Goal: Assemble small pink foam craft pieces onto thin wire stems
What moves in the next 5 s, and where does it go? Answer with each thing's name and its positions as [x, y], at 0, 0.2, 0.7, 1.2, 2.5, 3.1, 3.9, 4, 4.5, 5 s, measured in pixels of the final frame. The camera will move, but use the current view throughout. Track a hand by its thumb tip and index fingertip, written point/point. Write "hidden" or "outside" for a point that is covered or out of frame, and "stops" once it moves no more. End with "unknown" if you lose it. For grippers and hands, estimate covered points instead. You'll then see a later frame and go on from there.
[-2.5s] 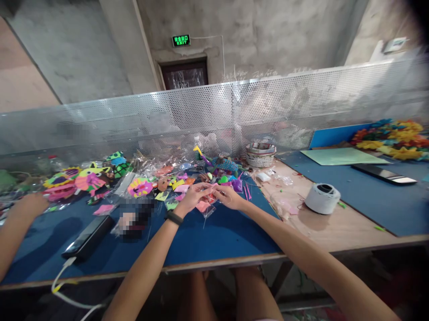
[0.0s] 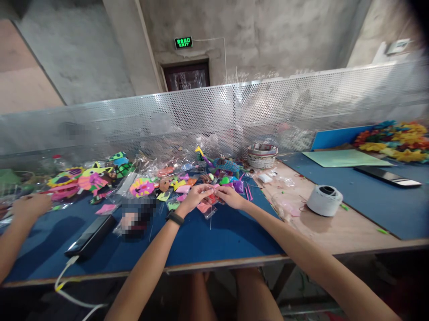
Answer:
brown foam figure with pale green disc: [206, 178] [206, 178] [206, 178] [206, 178] [206, 178] [206, 178] [205, 178] [201, 176] [196, 178] [188, 171]
left hand: [214, 191]/[215, 189] [213, 191]/[214, 189] [213, 190]/[213, 187] [211, 190]/[211, 186] [215, 194]/[215, 192] [210, 189]/[211, 190] [206, 182]/[204, 176] [202, 181]/[199, 177] [199, 184]/[193, 174] [195, 178]/[191, 172]
right hand: [214, 192]/[214, 198] [214, 191]/[215, 197] [216, 190]/[216, 196] [216, 192]/[219, 198] [215, 195]/[220, 200] [216, 197]/[220, 202] [215, 199]/[217, 204] [215, 200]/[217, 205] [214, 201]/[220, 207] [213, 202]/[221, 207]

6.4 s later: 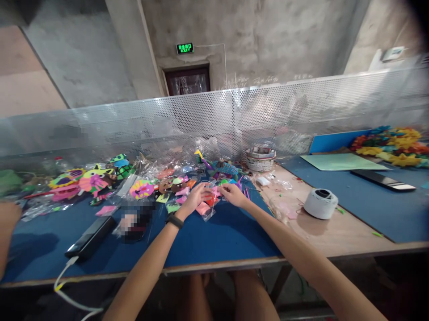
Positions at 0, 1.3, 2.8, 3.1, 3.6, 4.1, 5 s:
left hand: [205, 185]/[209, 186] [213, 193]/[214, 191] stops
right hand: [218, 189]/[222, 195] [216, 199]/[213, 197] [214, 190]/[217, 197] [215, 188]/[218, 196] [215, 187]/[215, 194] [215, 191]/[210, 185] [214, 191]/[210, 191]

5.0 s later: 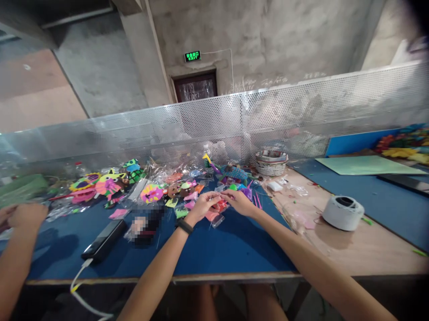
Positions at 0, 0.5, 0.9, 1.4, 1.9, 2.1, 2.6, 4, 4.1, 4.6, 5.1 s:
right hand: [223, 196]/[219, 196] [223, 196]/[221, 200] [221, 199]/[220, 203] [222, 196]/[222, 199] [225, 195]/[225, 195] [223, 196]/[224, 200] [223, 198]/[221, 200] [224, 201]/[220, 198] [224, 201]/[221, 200] [224, 194]/[230, 202] [224, 198]/[221, 191]

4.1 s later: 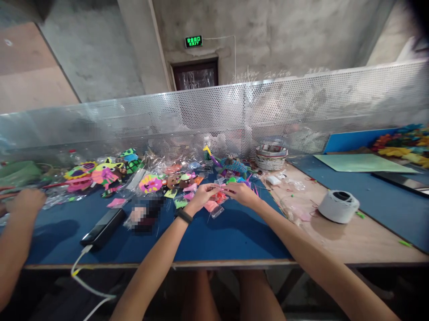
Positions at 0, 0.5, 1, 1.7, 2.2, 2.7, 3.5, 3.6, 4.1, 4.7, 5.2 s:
right hand: [224, 192]/[220, 192] [224, 186]/[229, 194] [224, 189]/[221, 183] [224, 190]/[220, 186] [222, 188]/[222, 189] [222, 193]/[220, 191] [225, 188]/[223, 196] [225, 187]/[224, 196] [223, 189]/[225, 198] [223, 192]/[221, 192] [223, 186]/[227, 195]

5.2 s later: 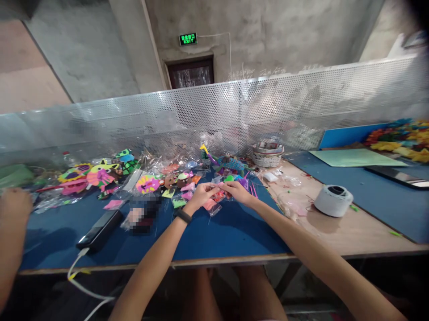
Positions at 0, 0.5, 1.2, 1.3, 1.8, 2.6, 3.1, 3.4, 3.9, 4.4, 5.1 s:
right hand: [220, 184]/[225, 194] [221, 185]/[219, 183] [221, 188]/[216, 181] [222, 188]/[216, 181] [220, 187]/[215, 186] [222, 192]/[220, 193] [220, 189]/[223, 198] [221, 191]/[218, 190] [221, 188]/[219, 191] stops

